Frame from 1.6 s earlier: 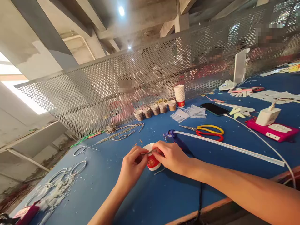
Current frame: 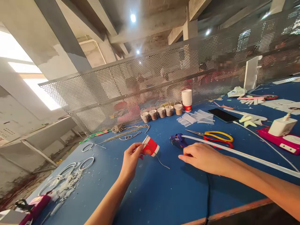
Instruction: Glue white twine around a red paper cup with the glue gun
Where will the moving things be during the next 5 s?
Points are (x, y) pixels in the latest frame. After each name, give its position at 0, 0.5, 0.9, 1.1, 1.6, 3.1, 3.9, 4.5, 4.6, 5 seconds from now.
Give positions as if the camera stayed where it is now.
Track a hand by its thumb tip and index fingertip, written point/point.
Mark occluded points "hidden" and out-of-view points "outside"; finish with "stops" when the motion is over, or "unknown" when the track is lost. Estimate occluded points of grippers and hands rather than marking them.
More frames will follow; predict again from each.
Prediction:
red paper cup: (150, 146) (152, 146) (155, 148) (155, 148) (155, 148) (158, 152) (158, 153) (154, 148) stops
blue hot glue gun: (180, 141) (179, 139) (174, 146) (173, 150) (172, 154) (174, 151) (174, 152) (178, 138) (178, 139) (181, 142)
left hand: (144, 145)/(145, 147) (147, 146)/(146, 148) (150, 148)/(150, 149) (152, 148)/(151, 150) (153, 149)/(153, 152) (151, 151)/(153, 152) (151, 150)/(153, 154) (147, 147)/(149, 150) stops
right hand: (179, 155)/(193, 163) (177, 144)/(180, 146) (170, 151)/(172, 155) (169, 154)/(172, 159) (168, 158)/(172, 161) (169, 154)/(175, 160) (169, 156)/(175, 161) (174, 141)/(175, 148) (174, 141)/(176, 142) (186, 151)/(193, 150)

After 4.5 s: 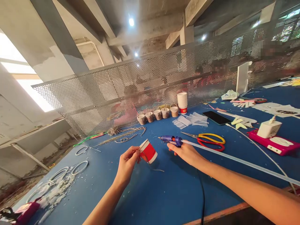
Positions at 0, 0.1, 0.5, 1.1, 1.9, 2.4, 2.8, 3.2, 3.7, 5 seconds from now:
red paper cup: (148, 151) (148, 151) (146, 150) (146, 150) (151, 156) (153, 160) (152, 160) (151, 156) (150, 157) (141, 146)
blue hot glue gun: (172, 141) (172, 142) (175, 145) (178, 146) stops
piece of white twine: (152, 168) (152, 168) (151, 166) (145, 153) (149, 154) (149, 154) (149, 154) (148, 154) (151, 153) (148, 157)
left hand: (141, 150)/(143, 154) (141, 151)/(143, 153) (140, 151)/(142, 152) (143, 154)/(146, 156) (146, 157)/(150, 158) (145, 156)/(149, 158) (144, 156)/(147, 159) (142, 157)/(149, 154) (147, 157)/(150, 159) (138, 149)/(140, 150)
right hand: (168, 144)/(169, 151) (169, 143)/(171, 145) (180, 153)/(187, 153) (147, 155)/(149, 157) (154, 152)/(154, 156) (154, 150)/(155, 154) (154, 150)/(149, 150) (154, 153)/(151, 156) (153, 153)/(150, 153) (151, 166)/(155, 168)

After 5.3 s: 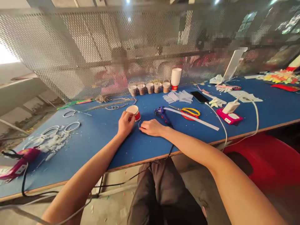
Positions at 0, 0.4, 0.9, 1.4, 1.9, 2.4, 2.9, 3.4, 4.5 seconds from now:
red paper cup: (134, 113) (133, 112) (129, 112) (129, 112) (128, 111) (129, 111) (130, 111) (129, 110) (127, 113)
left hand: (133, 117)/(134, 118) (132, 115)/(132, 116) (126, 114)/(128, 115) (126, 115)/(127, 116) (126, 115)/(127, 116) (128, 114)/(128, 114) (128, 114)/(128, 114) (127, 115)/(127, 116) (125, 115)/(126, 116)
right hand: (140, 129)/(142, 129) (140, 129)/(141, 129) (141, 131)/(139, 128) (142, 134)/(141, 132) (138, 137)/(138, 132) (139, 136)/(139, 132) (138, 137)/(139, 133) (140, 136)/(140, 133) (171, 126)/(174, 125)

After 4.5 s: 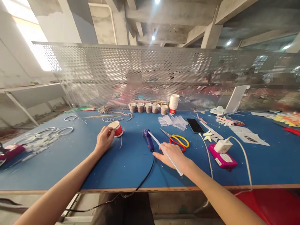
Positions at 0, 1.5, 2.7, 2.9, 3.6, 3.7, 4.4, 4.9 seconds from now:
red paper cup: (116, 129) (136, 132) (140, 135) (140, 134) (139, 135) (139, 135) (140, 136) (140, 138)
blue hot glue gun: (149, 139) (155, 136) (152, 145) (151, 146) (152, 144) (151, 145) (151, 147) (154, 143)
piece of white twine: (121, 141) (133, 130) (139, 143) (139, 142) (139, 143) (138, 144) (137, 136) (138, 134)
left hand: (113, 131)/(114, 132) (131, 130)/(131, 135) (137, 136)/(137, 139) stops
right hand: (154, 154)/(159, 153) (151, 138)/(152, 143) (148, 147)/(150, 150) (148, 148)/(149, 151) (150, 145)/(151, 148) (149, 145)/(151, 149) (149, 148)/(150, 152) (151, 144)/(152, 149)

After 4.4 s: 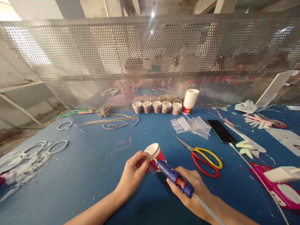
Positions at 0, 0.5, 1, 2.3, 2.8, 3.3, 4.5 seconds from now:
red paper cup: (155, 157) (156, 160) (155, 159) (153, 159) (157, 158) (161, 161) (162, 173)
blue hot glue gun: (174, 178) (179, 170) (178, 172) (182, 149) (181, 154) stops
piece of white twine: (151, 157) (152, 154) (152, 154) (148, 150) (152, 150) (158, 157) (159, 167)
left hand: (150, 159)/(151, 162) (149, 158)/(153, 161) (149, 158)/(153, 162) (144, 156)/(148, 158) (149, 156)/(152, 158) (156, 163)/(158, 164) (159, 168)/(158, 172)
right hand: (172, 179)/(174, 183) (174, 173)/(175, 178) (172, 175)/(175, 180) (176, 153)/(177, 159) (185, 161)/(193, 165) (160, 169)/(164, 172) (165, 166)/(165, 173)

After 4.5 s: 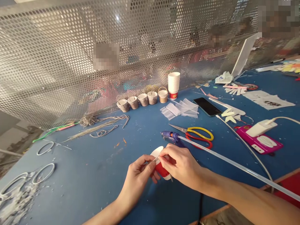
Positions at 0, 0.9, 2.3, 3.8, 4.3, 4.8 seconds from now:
red paper cup: (161, 164) (161, 165) (160, 163) (143, 138) (144, 140) (145, 141)
piece of white twine: (157, 159) (157, 158) (155, 162) (147, 151) stops
left hand: (157, 160)/(158, 164) (155, 160)/(157, 164) (154, 165)/(155, 168) (137, 144)/(138, 146) (137, 144)/(139, 147) (140, 144)/(140, 146)

